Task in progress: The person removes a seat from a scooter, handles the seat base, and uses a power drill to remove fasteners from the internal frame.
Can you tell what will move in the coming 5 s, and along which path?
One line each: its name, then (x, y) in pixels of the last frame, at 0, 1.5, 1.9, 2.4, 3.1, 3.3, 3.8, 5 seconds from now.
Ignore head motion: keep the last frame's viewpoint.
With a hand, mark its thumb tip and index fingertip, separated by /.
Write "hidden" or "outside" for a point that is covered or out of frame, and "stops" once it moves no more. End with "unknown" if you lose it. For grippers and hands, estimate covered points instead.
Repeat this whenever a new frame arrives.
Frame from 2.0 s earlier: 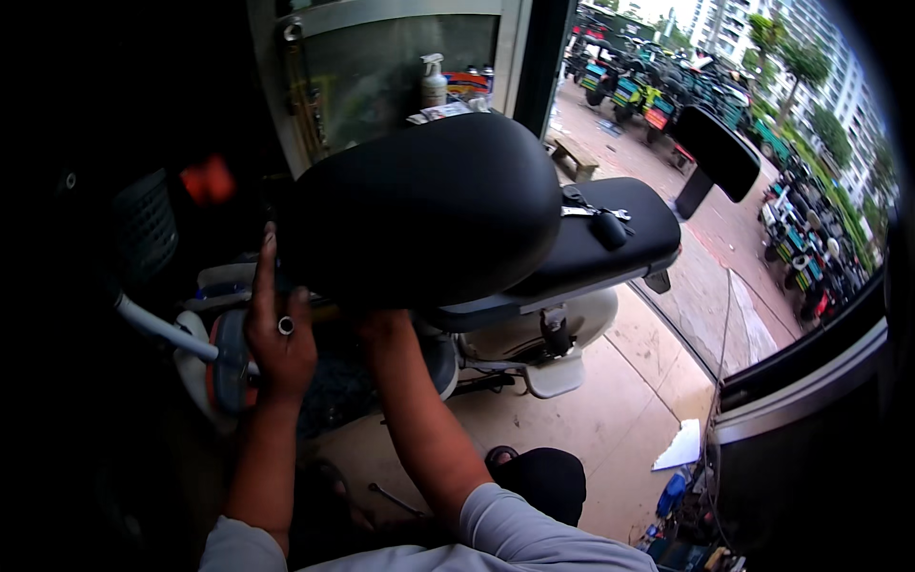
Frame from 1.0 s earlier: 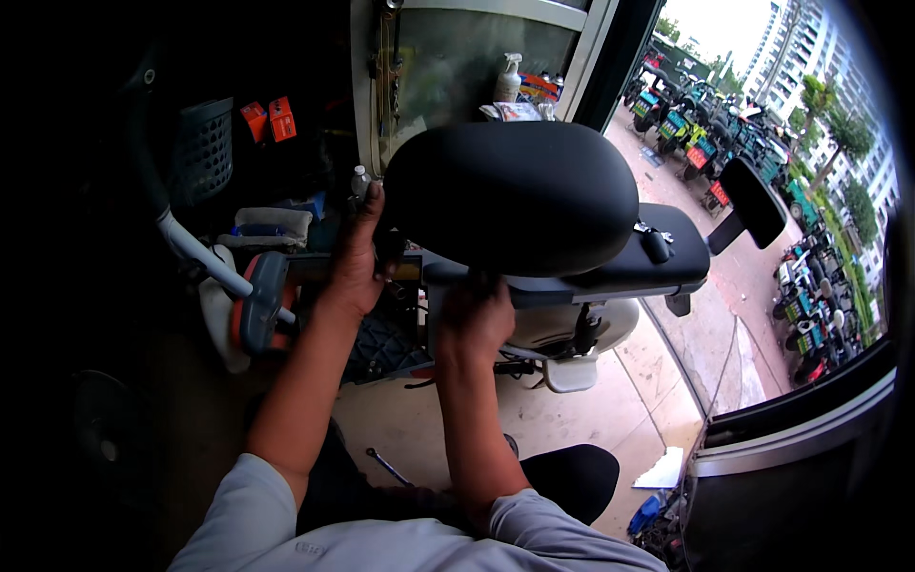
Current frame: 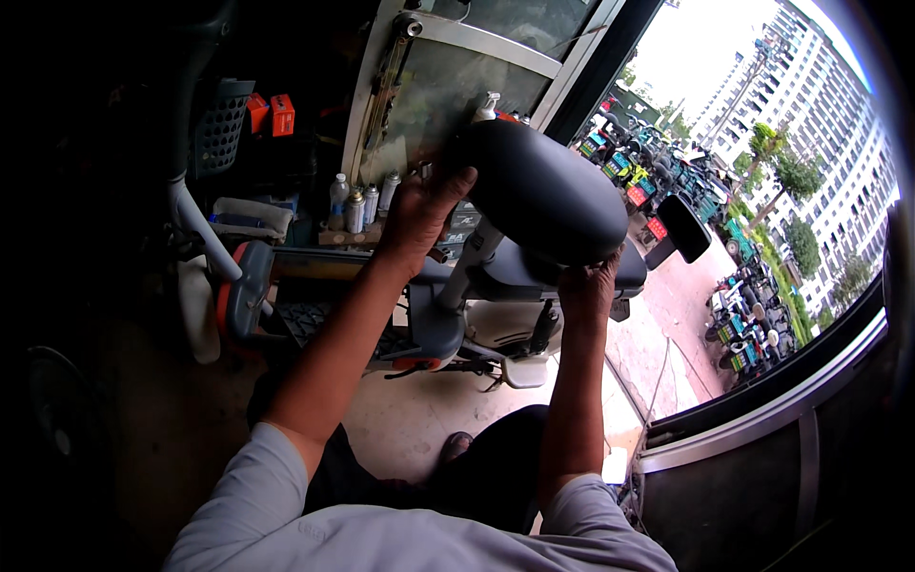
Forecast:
black padded scooter seat: (540, 193) hidden hidden hidden hidden hidden (508, 280) (526, 289)
L-shaped metal socket wrench: (433, 250) (372, 360) (372, 355) (378, 314) (387, 259) (383, 239) hidden hidden
left hand: (472, 179)/(467, 168) (383, 313)/(402, 319) (396, 340)/(409, 333) (430, 342)/(441, 330) (410, 258)/(390, 252) (407, 237)/(374, 234) (404, 226)/(375, 208) (397, 239)/(367, 215)
right hand: (618, 243)/(598, 228) (383, 336)/(383, 313) (458, 340)/(456, 327) (580, 375)/(575, 375) (568, 331)/(560, 330) (549, 325)/(539, 323) (531, 321)/(521, 318) (537, 318)/(527, 313)

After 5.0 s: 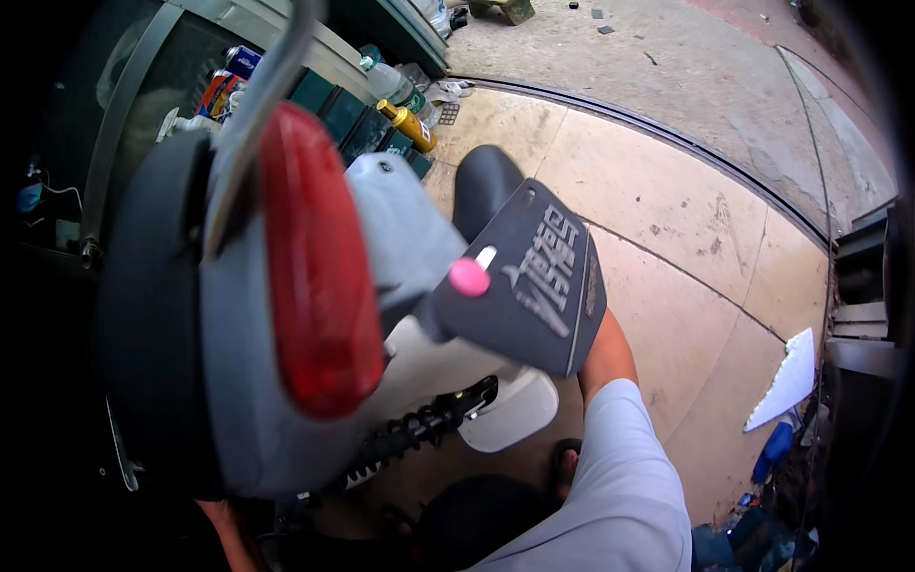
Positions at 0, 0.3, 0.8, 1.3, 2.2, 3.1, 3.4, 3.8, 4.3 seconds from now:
black padded scooter seat: (486, 183) (618, 182) (691, 325) (571, 553) outside outside outside outside outside
L-shaped metal socket wrench: hidden (198, 466) (193, 456) (231, 538) outside outside outside outside outside
left hand: (199, 459)/(189, 443) (204, 446)/(200, 434) (204, 442)/(205, 422) (233, 543)/(232, 524) outside outside outside/(261, 569) outside outside
right hand: (541, 211)/(524, 211) (625, 223)/(617, 210) (653, 358)/(687, 335) outside outside outside outside outside outside

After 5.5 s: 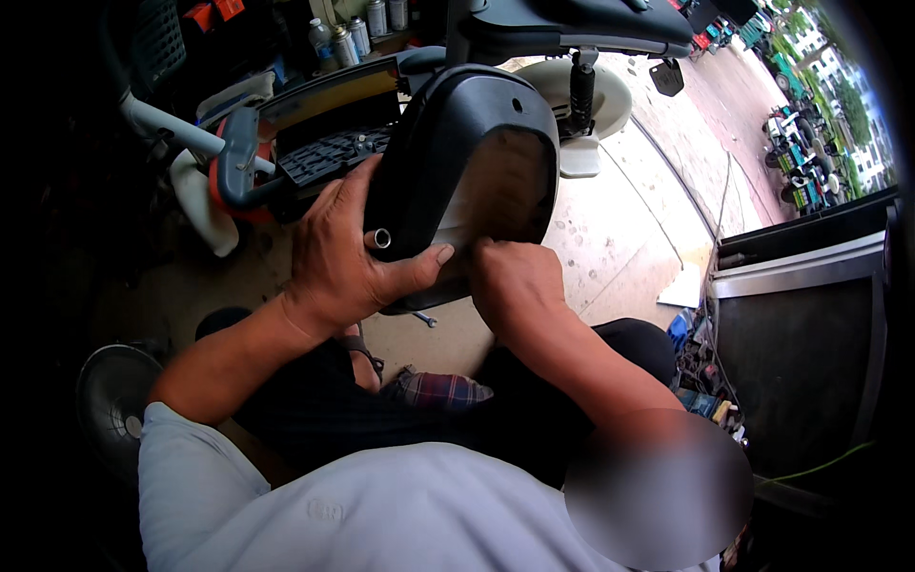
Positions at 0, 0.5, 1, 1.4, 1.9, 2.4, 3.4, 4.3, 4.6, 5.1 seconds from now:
black padded scooter seat: (462, 186) (441, 210) (459, 235) (453, 240) (452, 244) (453, 267) (457, 263) (456, 269) (463, 267) (461, 281)
L-shaped metal socket wrench: (377, 240) (356, 199) (378, 215) (379, 225) (385, 226) (394, 242) (393, 234) (390, 240) (395, 237) (393, 247)
left hand: (443, 256)/(381, 158) (410, 200)/(396, 203) (434, 216)/(409, 236) (432, 227)/(407, 237) (437, 230)/(408, 242) (446, 245)/(427, 274) (445, 244)/(424, 264) (443, 248)/(417, 265) (446, 248)/(427, 260) (446, 257)/(423, 272)
right hand: (488, 268)/(486, 266) (469, 237)/(463, 231) (467, 206)/(473, 194) (464, 201)/(465, 190) (472, 187)/(471, 169) (464, 203)/(464, 191) (470, 202)/(470, 196) (474, 203)/(479, 198) (475, 199)/(481, 198) (471, 217)/(475, 220)

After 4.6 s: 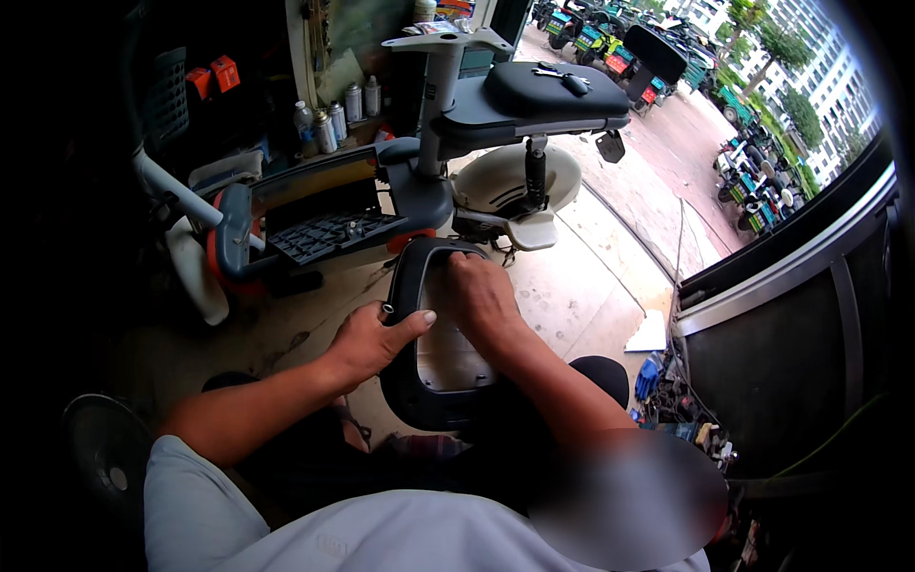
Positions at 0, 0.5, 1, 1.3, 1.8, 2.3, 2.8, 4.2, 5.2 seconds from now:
black padded scooter seat: (443, 333) (442, 345) (441, 349) (442, 342) (440, 339) (441, 340) (441, 341) (423, 340) (428, 336)
L-shaped metal socket wrench: (386, 310) (385, 318) (387, 318) (387, 313) (381, 313) (383, 314) (381, 314) (353, 338) (366, 328)
left hand: (430, 317)/(413, 329) (431, 324)/(410, 340) (431, 326)/(408, 342) (431, 322)/(412, 332) (426, 320)/(412, 332) (430, 318)/(415, 339) (430, 320)/(418, 337) (394, 344)/(374, 336) (403, 335)/(384, 333)
right hand: (449, 276)/(453, 275) (446, 292)/(450, 294) (448, 291)/(454, 296) (441, 287)/(454, 295) (432, 286)/(453, 288) (435, 290)/(455, 291) (430, 290)/(453, 295) (523, 252)/(519, 254) (532, 246)/(528, 257)

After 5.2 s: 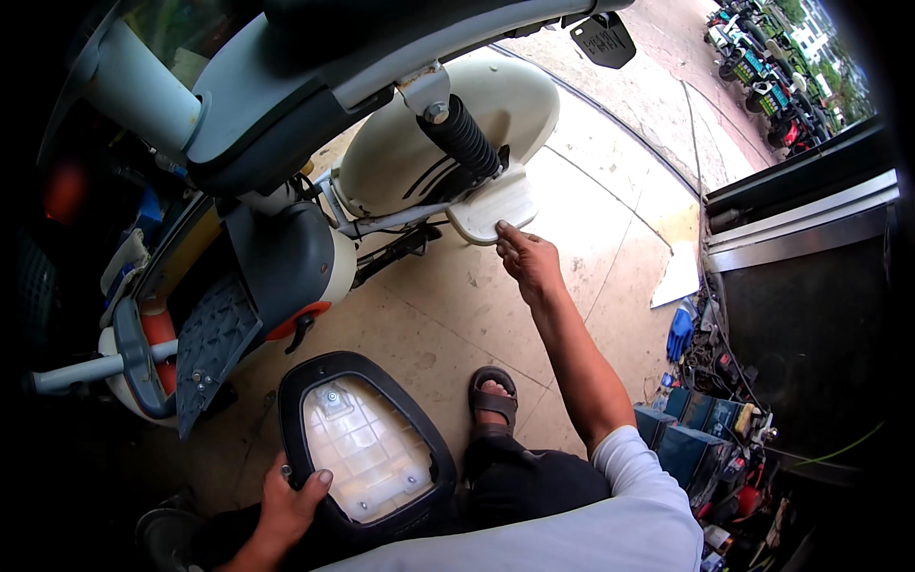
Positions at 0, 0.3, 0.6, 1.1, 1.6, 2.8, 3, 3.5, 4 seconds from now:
right hand: (502, 226)/(500, 238) (502, 221)/(498, 228) (507, 214)/(500, 211) (522, 207)/(506, 199) (514, 210)/(504, 212) (498, 217)/(488, 206) (499, 216)/(491, 206) (499, 220)/(497, 213) (533, 211)/(516, 209)

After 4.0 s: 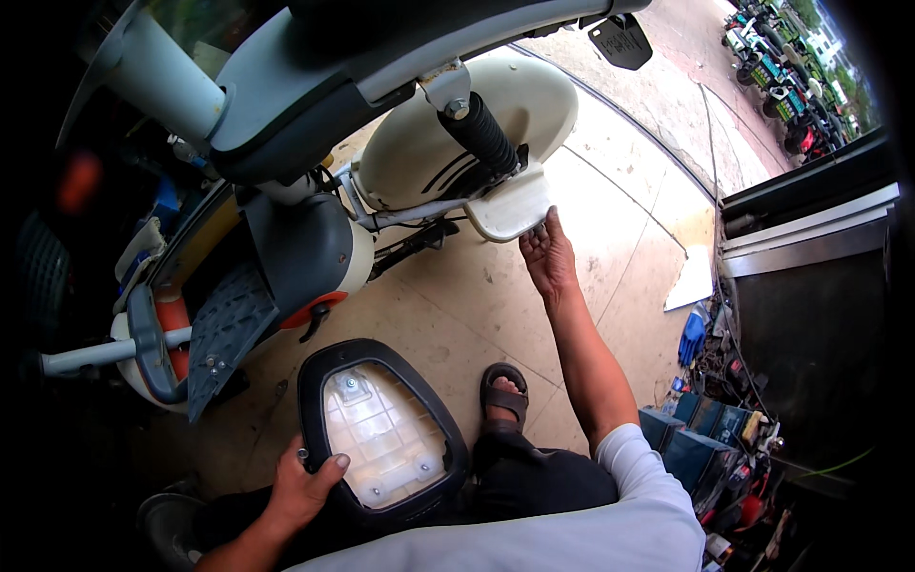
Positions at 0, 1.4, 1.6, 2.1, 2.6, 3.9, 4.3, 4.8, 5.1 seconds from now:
black padded scooter seat: (383, 432) (339, 494) (336, 498) outside outside (285, 514) (246, 495) (313, 526) outside
L-shaped metal socket wrench: (303, 455) (264, 537) (275, 549) (285, 554) outside (298, 494) (314, 514) (338, 539) outside
left hand: (344, 456)/(334, 435) (266, 541)/(289, 498) (212, 519)/(265, 497) (249, 553)/(274, 507) outside/(220, 521) (175, 436)/(231, 396) (210, 454)/(225, 420) (276, 511)/(336, 484) outside/(278, 552)
right hand: (553, 210)/(536, 208) (410, 483)/(427, 426) (415, 480)/(418, 439) outside outside/(304, 531) outside/(265, 532) (317, 570)/outside outside/(548, 565) outside

